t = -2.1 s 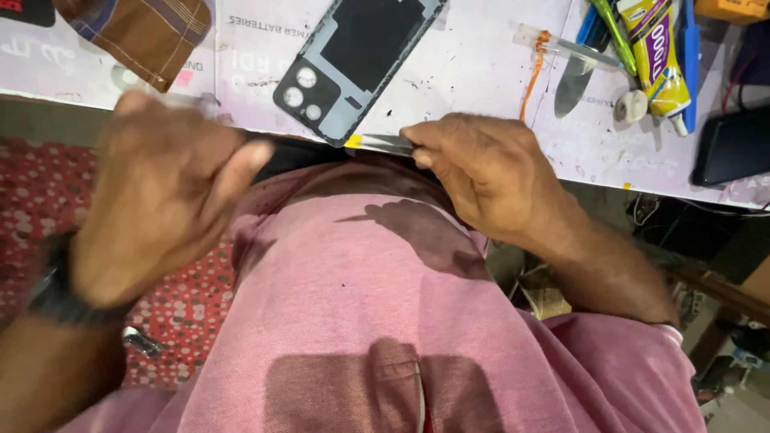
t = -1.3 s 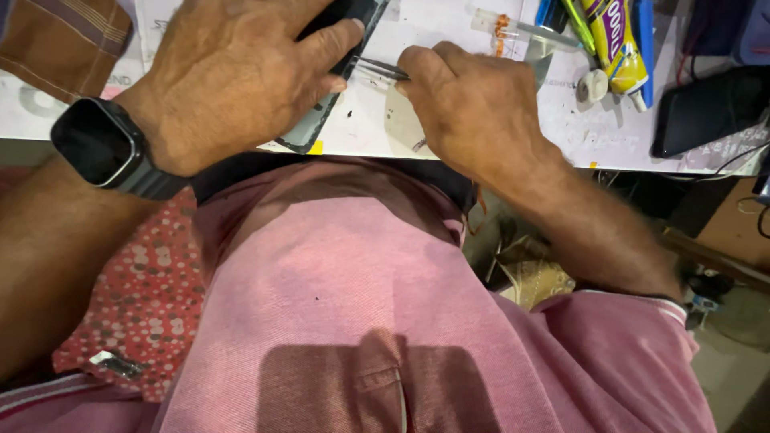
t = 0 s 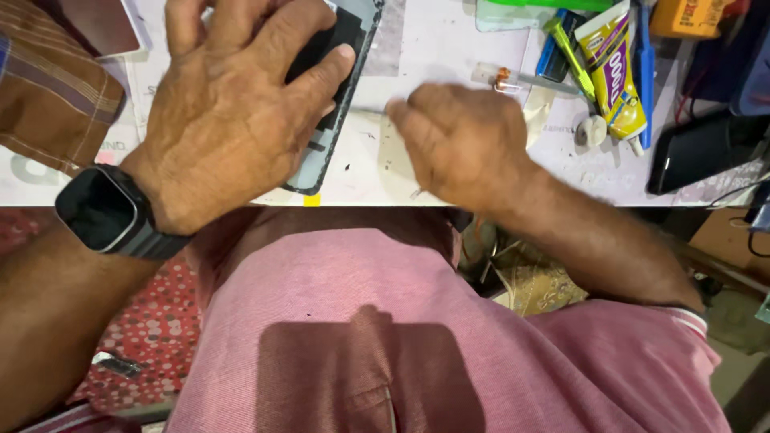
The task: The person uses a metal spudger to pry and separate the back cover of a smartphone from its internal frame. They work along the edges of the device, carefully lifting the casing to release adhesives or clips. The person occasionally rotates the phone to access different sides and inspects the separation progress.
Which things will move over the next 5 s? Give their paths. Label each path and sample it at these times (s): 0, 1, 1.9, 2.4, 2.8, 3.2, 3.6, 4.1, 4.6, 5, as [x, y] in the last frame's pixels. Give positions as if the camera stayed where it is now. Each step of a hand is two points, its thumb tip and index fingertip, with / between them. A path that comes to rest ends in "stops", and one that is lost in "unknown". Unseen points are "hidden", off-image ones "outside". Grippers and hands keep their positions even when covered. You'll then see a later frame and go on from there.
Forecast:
metal tweezers: [391, 114] [385, 127] [375, 135] [380, 130] [369, 146] [374, 144] [381, 123] [384, 121] [405, 78] [409, 84]
left hand: [313, 104]/[333, 62] [318, 100]/[340, 45] [315, 135]/[339, 45] [315, 127]/[339, 42] [318, 120]/[339, 40] [321, 116]/[343, 37] [313, 119]/[340, 41] [317, 124]/[342, 40] [314, 131]/[315, 41] [311, 138]/[317, 45]
right hand: [407, 111]/[400, 100] [402, 122]/[398, 113] [394, 123]/[399, 124] [388, 138]/[405, 155] [385, 149]/[387, 134] [403, 153]/[391, 138] [403, 141]/[398, 131] [403, 136]/[404, 140] [426, 99]/[418, 91] [429, 106]/[421, 94]

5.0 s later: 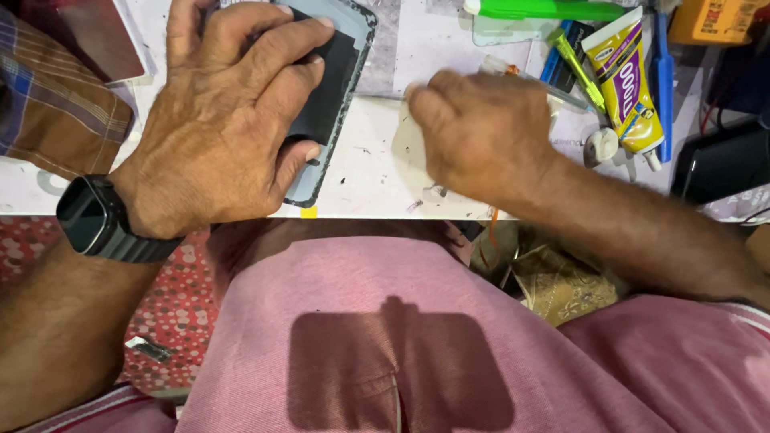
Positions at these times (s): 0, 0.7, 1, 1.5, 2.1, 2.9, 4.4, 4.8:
metal tweezers: [403, 100] [397, 113] [378, 153] [386, 145] [389, 136] [392, 127] [373, 173] [378, 147]
right hand: [423, 119]/[414, 109] [413, 136]/[410, 131] [406, 153]/[400, 140] [418, 160]/[401, 138] [416, 143]/[409, 130] [414, 146]/[405, 132] [397, 167]/[403, 173] [402, 158]/[396, 150]

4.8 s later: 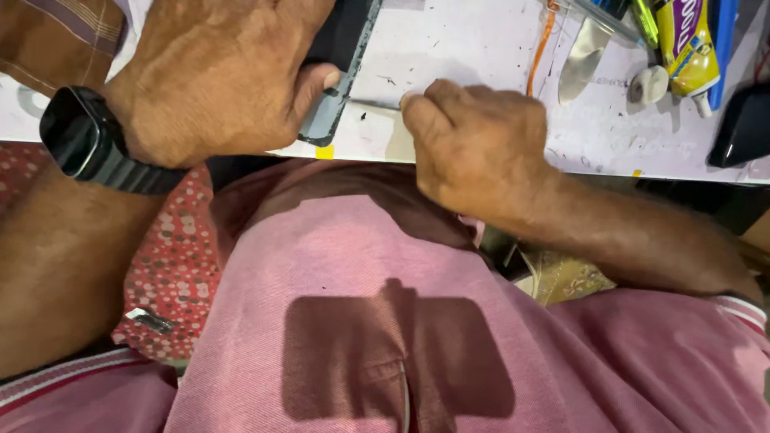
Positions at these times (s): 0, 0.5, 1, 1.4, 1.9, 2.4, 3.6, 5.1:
phone back cover: [326, 42] [323, 26] [322, 29] [326, 32] [323, 36] [325, 28] [329, 34] [341, 39]
metal tweezers: [395, 108] [412, 60] [412, 58] outside [447, 1] [436, 24] [453, 3] outside
left hand: [328, 75]/outside [324, 96]/outside [324, 105]/[326, 2] [327, 107]/[330, 11] [327, 112]/[332, 15] [333, 106]/[334, 9] [333, 107]/[339, 14] [344, 106]/[354, 14]
right hand: [421, 121]/[414, 113] [442, 74]/[439, 68] [440, 71]/[439, 63] [471, 28]/[464, 25] [468, 39]/[465, 29] [467, 40]/[467, 31] [477, 31]/[477, 13] outside

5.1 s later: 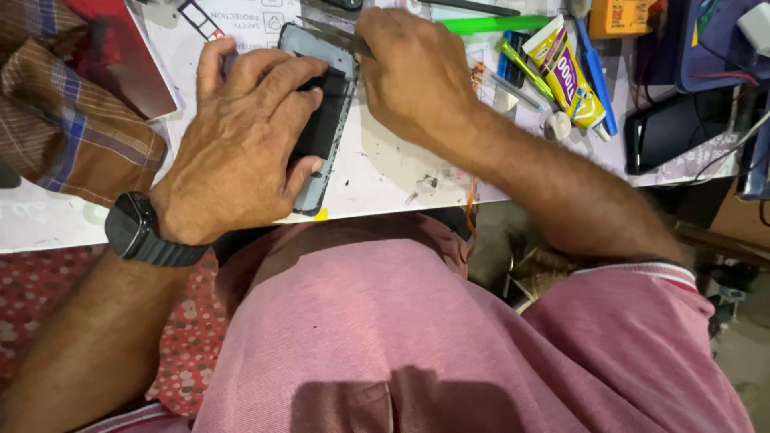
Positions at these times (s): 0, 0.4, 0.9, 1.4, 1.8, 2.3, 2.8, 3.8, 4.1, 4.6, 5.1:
phone back cover: [307, 118] [300, 120] [302, 122] [273, 120] [263, 126] [245, 117] [233, 121] [231, 127] [231, 131] [233, 133] [228, 124]
metal tweezers: [346, 40] [364, 69] [385, 103] [395, 106] [391, 94] [396, 128] [367, 132] [363, 133] [364, 137] [360, 107] [360, 128]
left hand: [314, 167]/[314, 100] [306, 168]/[305, 104] [307, 167]/[311, 107] [321, 143]/[308, 93] [315, 153]/[310, 106] [290, 137]/[300, 116] [305, 137]/[291, 129] [314, 145]/[303, 114] [314, 151]/[305, 117] [321, 152]/[311, 114] [312, 146]/[303, 114]
right hand: [367, 58]/[368, 41] [401, 183]/[422, 177] [380, 117]/[370, 58] [403, 116]/[404, 105] [406, 103]/[401, 103] [402, 135]/[396, 130] [384, 131]/[382, 131] [381, 132]/[375, 126] [380, 131]/[378, 128] [375, 109]/[380, 108] [378, 137]/[380, 134]

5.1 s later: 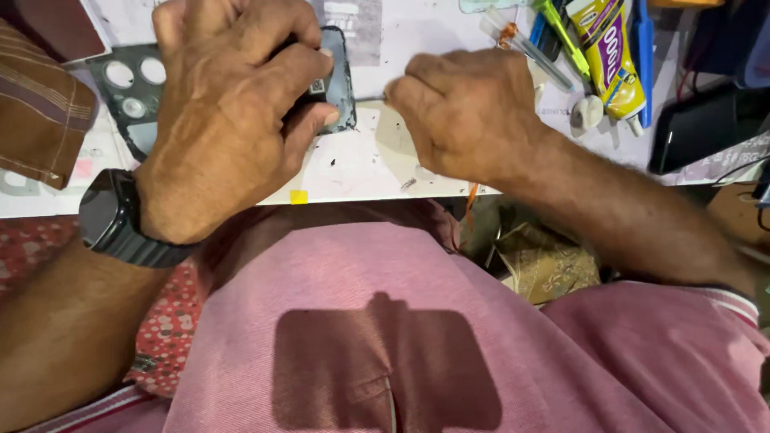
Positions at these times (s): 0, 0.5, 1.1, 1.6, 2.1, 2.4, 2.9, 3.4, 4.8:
metal tweezers: [385, 99] [387, 104] [390, 117] [385, 119] [382, 127] [392, 117] [384, 119] [388, 108] [396, 90]
left hand: [331, 121]/[323, 82] [326, 115]/[316, 79] [327, 116]/[316, 84] [327, 113]/[316, 79] [328, 117]/[317, 80] [330, 114]/[319, 81] [336, 123]/[325, 80] [333, 122]/[324, 75] [335, 127]/[330, 65]
right hand: [405, 111]/[408, 108] [401, 107]/[404, 103] [404, 112]/[407, 112] [395, 113]/[405, 114] [398, 120]/[400, 117] [406, 124]/[406, 117] [401, 119]/[407, 122] [409, 108]/[411, 105] [413, 96]/[415, 91]

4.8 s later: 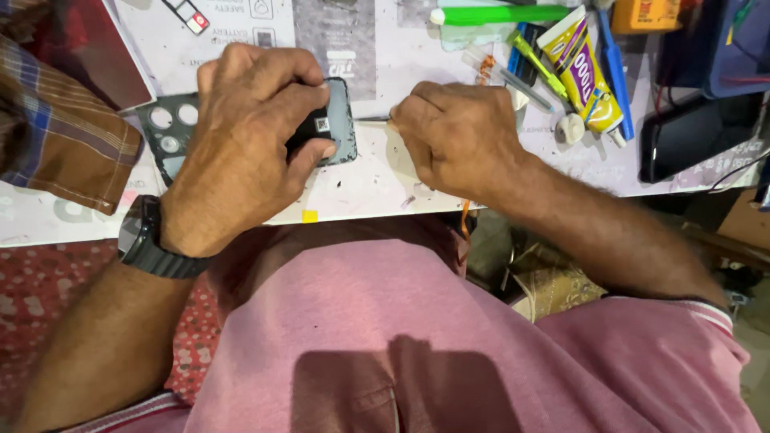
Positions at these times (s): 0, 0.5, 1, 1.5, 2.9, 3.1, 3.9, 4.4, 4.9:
phone back cover: [249, 132] [251, 129] [255, 126] [258, 135] [249, 123] [247, 123] [250, 128] [245, 129] [264, 118]
metal tweezers: [387, 119] [384, 110] [388, 105] [389, 90] [392, 127] [385, 135] stops
left hand: [334, 153]/[328, 100] [335, 153]/[329, 99] [341, 152]/[334, 97] [342, 160]/[336, 105] [325, 153]/[307, 121] [329, 160]/[298, 125] [330, 166]/[299, 139] [331, 170]/[299, 138] [316, 177]/[320, 141]
right hand: [404, 124]/[404, 120] [399, 118]/[403, 112] [409, 122]/[409, 114] [401, 104]/[406, 100] [399, 137]/[395, 120] [397, 142]/[393, 133] [406, 138]/[404, 138] stops

